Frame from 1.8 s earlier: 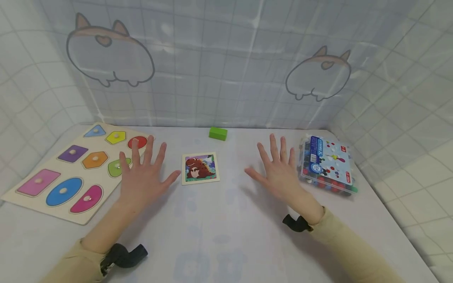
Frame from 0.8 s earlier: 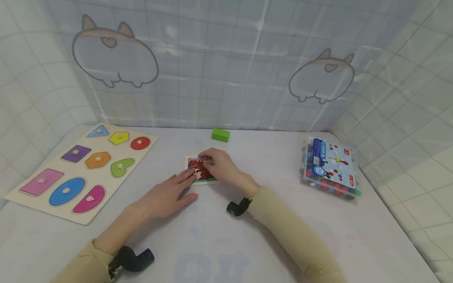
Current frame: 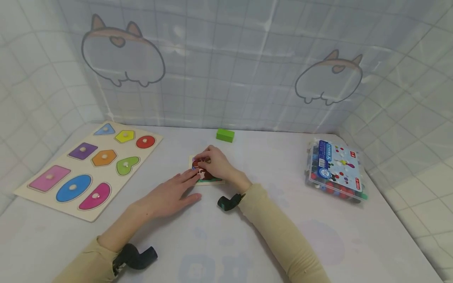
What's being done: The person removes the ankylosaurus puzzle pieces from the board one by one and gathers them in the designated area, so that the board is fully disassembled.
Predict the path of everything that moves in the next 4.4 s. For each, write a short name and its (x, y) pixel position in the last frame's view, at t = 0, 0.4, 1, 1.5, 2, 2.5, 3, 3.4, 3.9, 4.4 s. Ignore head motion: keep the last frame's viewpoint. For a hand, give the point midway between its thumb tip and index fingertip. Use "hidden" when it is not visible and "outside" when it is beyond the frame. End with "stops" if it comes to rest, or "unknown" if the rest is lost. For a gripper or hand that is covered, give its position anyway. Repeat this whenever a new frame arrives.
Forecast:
purple and dark red corner jigsaw piece: (197, 162) (197, 161) (198, 161) (198, 161) (198, 160) (199, 160) (199, 159) (208, 154) (231, 155) (236, 157)
right hand: (189, 161) (190, 160) (190, 159) (190, 159) (189, 160) (189, 159) (191, 157) (199, 152) (224, 151) (229, 153)

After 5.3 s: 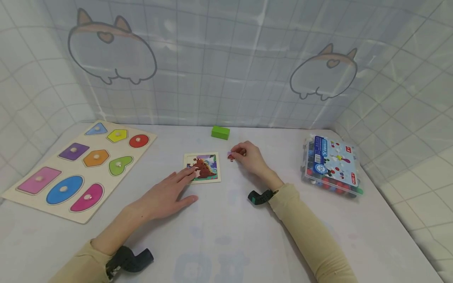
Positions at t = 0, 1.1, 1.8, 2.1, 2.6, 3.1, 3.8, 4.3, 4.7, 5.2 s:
right hand: (226, 153) (226, 153) (227, 153) (227, 154) (227, 154) (227, 153) (227, 152) (226, 145) (204, 148) (197, 156)

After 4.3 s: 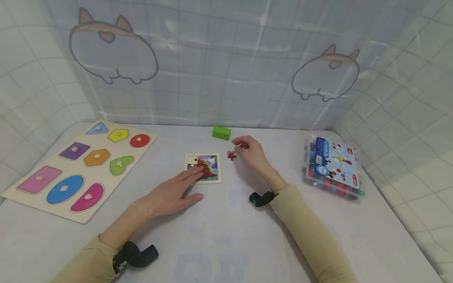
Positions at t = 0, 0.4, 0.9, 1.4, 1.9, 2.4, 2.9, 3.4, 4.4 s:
right hand: (227, 145) (205, 148) (198, 156) stops

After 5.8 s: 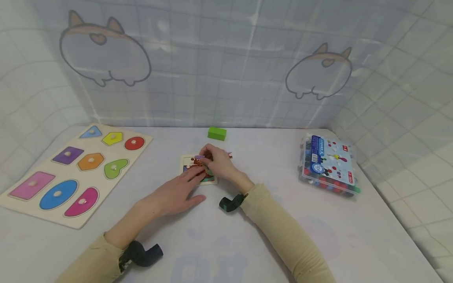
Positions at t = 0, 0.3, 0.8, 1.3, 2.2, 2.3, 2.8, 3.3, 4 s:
purple and brown edge jigsaw piece: (199, 160) (199, 153) (222, 148) (240, 149) (239, 154) stops
right hand: (193, 158) (194, 152) (218, 146) (236, 146) (237, 152) stops

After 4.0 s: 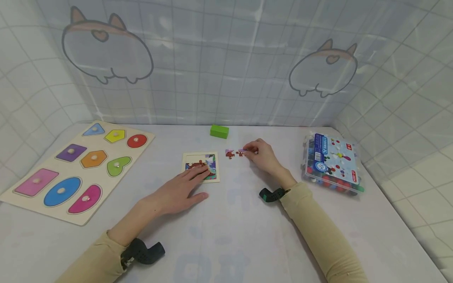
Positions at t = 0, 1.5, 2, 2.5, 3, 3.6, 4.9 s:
right hand: (239, 151) (235, 143) (203, 147) (206, 152) (203, 156) stops

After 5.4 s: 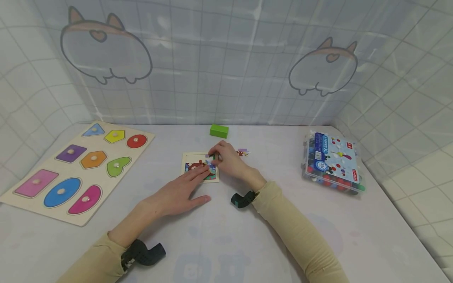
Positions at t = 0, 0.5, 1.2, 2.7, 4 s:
white and green corner jigsaw piece: (210, 159) (211, 157) (211, 158) (226, 147) (256, 149)
right hand: (204, 158) (203, 157) (203, 158) (218, 146) (252, 147)

